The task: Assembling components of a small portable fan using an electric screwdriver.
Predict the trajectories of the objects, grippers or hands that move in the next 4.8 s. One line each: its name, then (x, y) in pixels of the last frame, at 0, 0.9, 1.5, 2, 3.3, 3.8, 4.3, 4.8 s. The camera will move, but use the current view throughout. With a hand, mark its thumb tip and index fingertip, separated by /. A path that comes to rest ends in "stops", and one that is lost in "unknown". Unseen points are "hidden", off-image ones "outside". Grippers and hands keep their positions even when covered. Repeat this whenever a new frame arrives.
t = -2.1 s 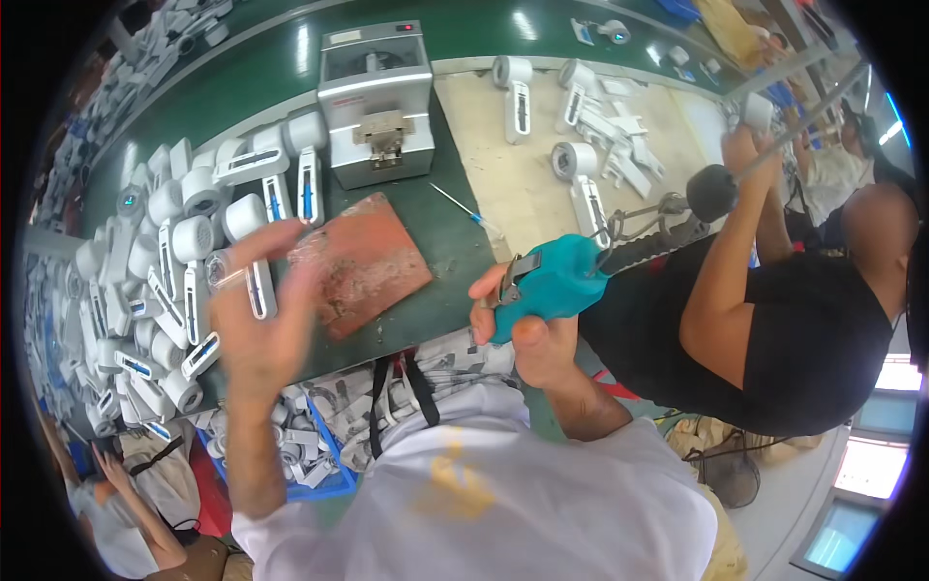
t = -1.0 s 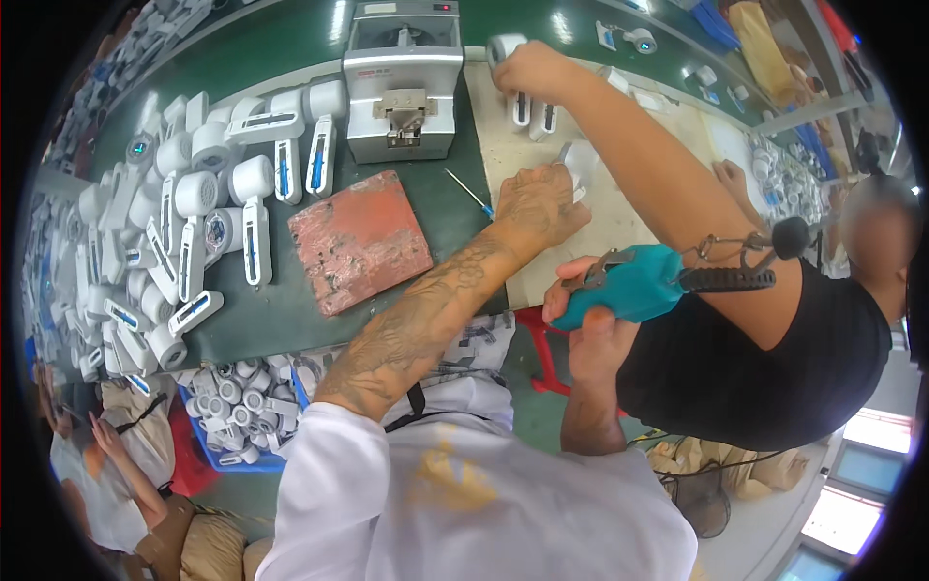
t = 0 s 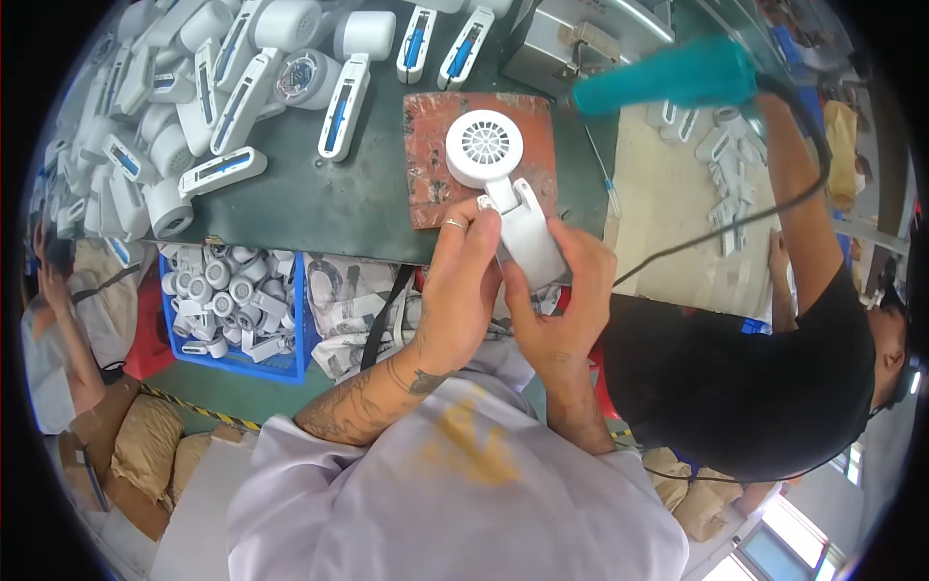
white fan handle cover: (531, 240) (528, 280) (522, 270) (525, 271) (544, 257) (516, 250) hidden hidden
left hand: (488, 219)/(508, 202) (470, 210)/(513, 195) (467, 209)/(510, 196) (485, 214)/(501, 211) (476, 215)/(508, 200) (488, 218)/(512, 200) (477, 216)/(490, 187) (445, 196)/(473, 169)
right hand: (520, 269)/(564, 226) (504, 263)/(532, 230) (513, 260)/(519, 227) (515, 259)/(526, 232) (506, 274)/(560, 235) (489, 262)/(534, 219) (479, 296)/(540, 250) (483, 293)/(504, 287)

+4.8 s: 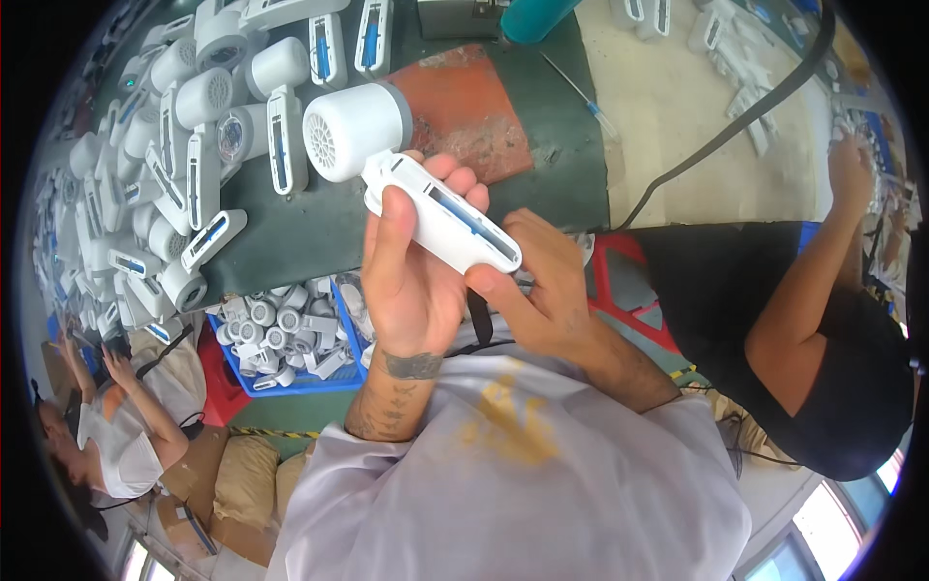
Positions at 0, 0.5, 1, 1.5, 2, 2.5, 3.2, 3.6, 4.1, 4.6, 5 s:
teal electric screwdriver: (537, 15) outside (743, 77) hidden outside outside hidden outside outside (645, 8) (748, 164)
white handheld fan: (402, 183) (398, 124) (506, 103) (503, 98) (501, 97) (497, 98) (501, 92) (500, 93) (505, 95) (502, 97) (477, 108)
left hand: (379, 196)/(411, 152) (404, 164)/(385, 123) (482, 135)/(475, 102) (497, 126)/(493, 75) (500, 125)/(490, 68) (501, 125)/(492, 69) (486, 111)/(487, 68) (474, 110)/(483, 71) (485, 113)/(494, 70) (496, 119)/(490, 74) (457, 152)/(438, 108)
right hand: (468, 275)/(493, 262) (516, 1)/outside (750, 67)/(677, 47) unknown

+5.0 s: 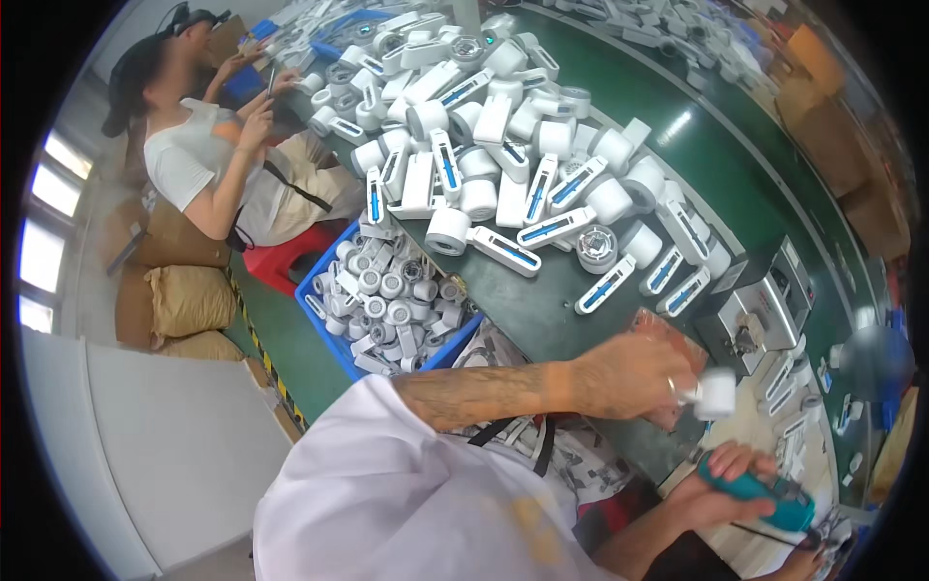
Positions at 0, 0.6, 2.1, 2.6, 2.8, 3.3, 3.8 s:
teal electric screwdriver: (758, 491) (726, 482) (712, 540) (731, 529) (738, 520) (767, 485) (784, 433)
white handheld fan: (697, 392) (365, 86) hidden hidden hidden hidden hidden
white handheld fan: hidden hidden (787, 343) (791, 413) (753, 413) (693, 403) (683, 401)
left hand: (671, 399)/(686, 375) (362, 94)/(349, 82) (789, 380)/(787, 356) (774, 424)/(783, 410) (733, 426)/(746, 411) (673, 410)/(686, 396) (668, 413)/(687, 389)
right hand: (770, 512)/(758, 456) (731, 501)/(714, 450) (694, 546)/(696, 500) (715, 531)/(722, 499) (724, 528)/(723, 488) (762, 507)/(748, 435) (781, 449)/(763, 383)

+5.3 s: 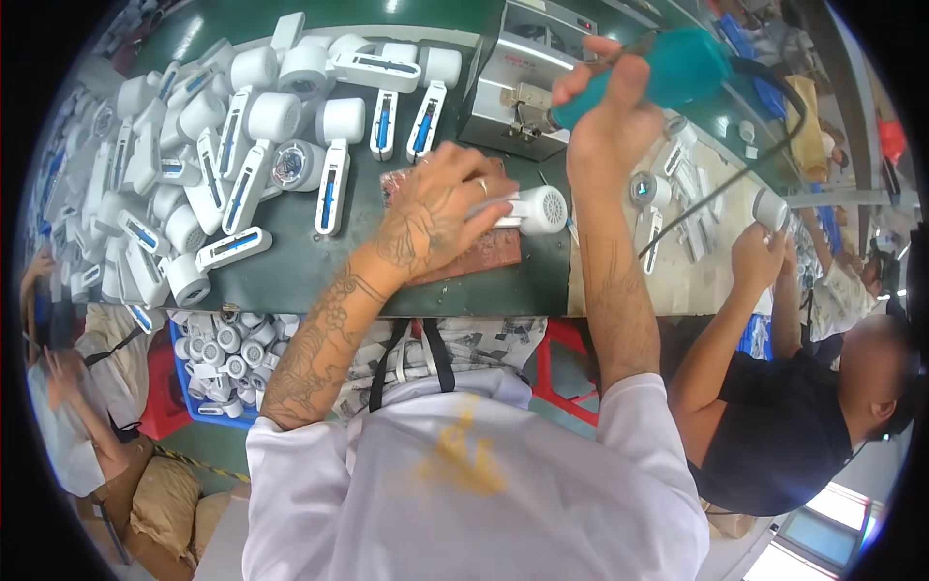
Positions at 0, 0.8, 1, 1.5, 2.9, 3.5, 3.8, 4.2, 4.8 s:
teal electric screwdriver: (653, 76) (641, 121) (631, 122) (619, 126) (634, 165) (644, 199) (675, 301) (639, 283) (662, 317)
white handheld fan: (514, 212) (513, 210) (512, 209) (512, 211) (511, 208) (525, 216) (264, 162) (123, 145) (164, 95)
left hand: (500, 217)/(504, 189) (506, 229)/(505, 189) (506, 228)/(504, 189) (508, 227)/(505, 186) (503, 220)/(503, 186) (500, 246)/(509, 213) (275, 198)/(256, 163) (123, 167)/(114, 143) (154, 120)/(142, 105)
right hand: (637, 65)/(581, 55) (627, 114)/(567, 103) (610, 121)/(558, 111) (591, 123)/(548, 130) (622, 175)/(562, 154) (665, 208)/(602, 182) (693, 326)/(631, 268) (660, 317)/(595, 261) (668, 352)/(615, 290)

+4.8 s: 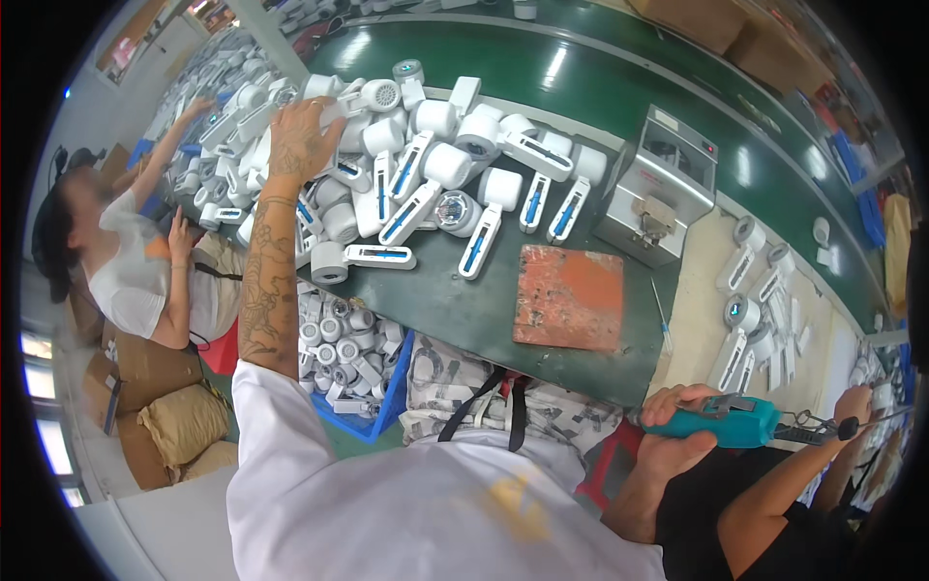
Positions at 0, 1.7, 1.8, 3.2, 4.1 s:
teal electric screwdriver: (717, 421) (712, 419) (717, 422) (733, 400) (719, 292)
white handheld fan: (736, 337) (736, 337) (736, 337) (646, 310) (608, 312)
left hand: (339, 121)/(330, 103) (315, 167)/(304, 165) (318, 166)/(307, 163) (625, 330)/(635, 311) (606, 333)/(608, 303)
right hand: (712, 451)/(685, 391) (710, 441)/(682, 389) (710, 439)/(686, 389) (727, 419)/(702, 366) (730, 315)/(668, 247)

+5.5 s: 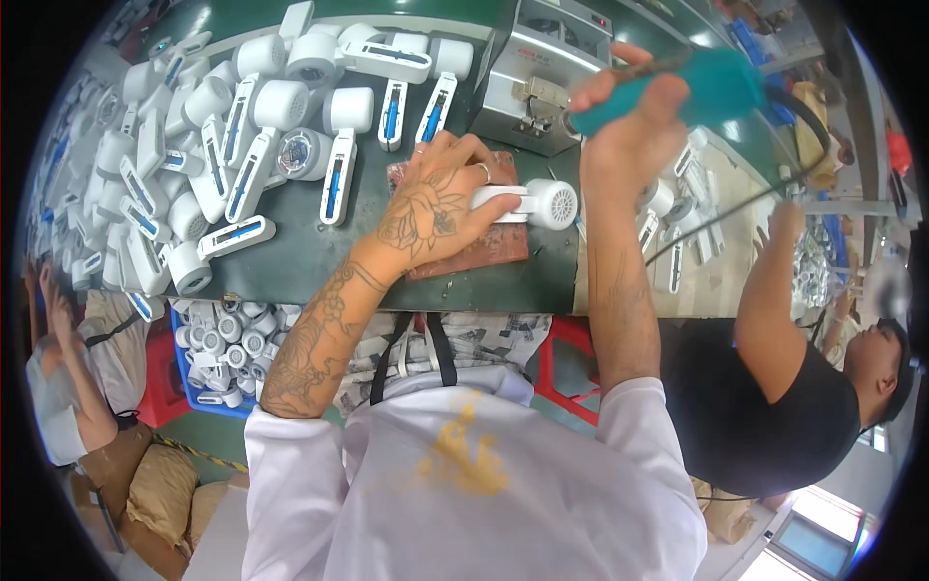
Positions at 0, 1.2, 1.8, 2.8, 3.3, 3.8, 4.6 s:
teal electric screwdriver: (682, 90) (642, 127) (639, 61) (649, 152) (634, 163) (676, 308) (643, 298)
white handheld fan: (520, 203) (517, 215) (501, 196) (518, 201) (501, 201) (63, 216) (63, 219)
left hand: (505, 206)/(501, 182) (517, 208)/(508, 191) (499, 190)/(495, 174) (497, 207)/(499, 177) (505, 214)/(507, 187) (92, 228)/(79, 222) (67, 198)/(57, 209)
right hand: (687, 93)/(609, 58) (648, 122)/(591, 112) (637, 50)/(583, 45) (643, 156)/(578, 137) (645, 176)/(587, 155) (700, 328)/(641, 271) (662, 316)/(602, 267)

